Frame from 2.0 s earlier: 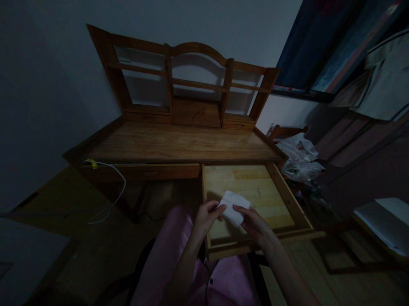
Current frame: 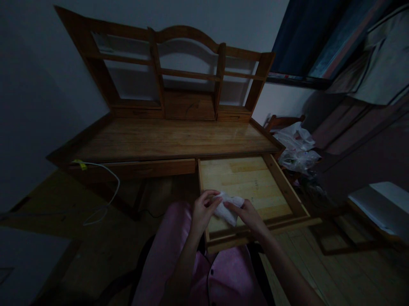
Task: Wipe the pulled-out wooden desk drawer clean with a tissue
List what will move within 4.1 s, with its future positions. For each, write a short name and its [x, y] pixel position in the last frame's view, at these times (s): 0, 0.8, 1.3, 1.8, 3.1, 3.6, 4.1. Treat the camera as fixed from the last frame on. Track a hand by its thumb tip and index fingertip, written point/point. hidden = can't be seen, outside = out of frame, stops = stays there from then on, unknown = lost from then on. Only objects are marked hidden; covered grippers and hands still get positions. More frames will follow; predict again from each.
white tissue: [228, 207] [228, 210] [228, 209] [228, 211] [228, 205] [230, 213] [221, 199]
left hand: [222, 198]/[219, 195] [220, 198]/[222, 196] [219, 198]/[217, 186] [223, 200]/[223, 196] [215, 195]/[216, 197] unknown

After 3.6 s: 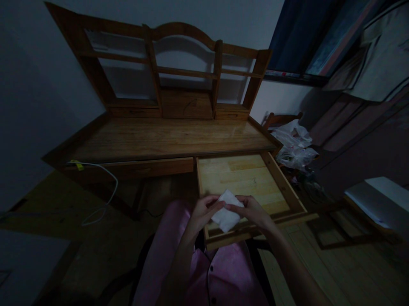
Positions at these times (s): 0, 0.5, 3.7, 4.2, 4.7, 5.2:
white tissue: [228, 211] [219, 196] [227, 197] [225, 197] [236, 210] [246, 223]
right hand: [228, 206]/[227, 207] [230, 199]/[227, 198] stops

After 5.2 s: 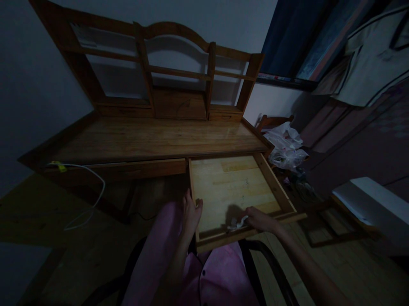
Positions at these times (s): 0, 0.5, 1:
white tissue: [238, 224] [251, 218] [225, 228]
right hand: [248, 223]/[243, 228] [259, 216]/[257, 216] [235, 227]/[228, 229]

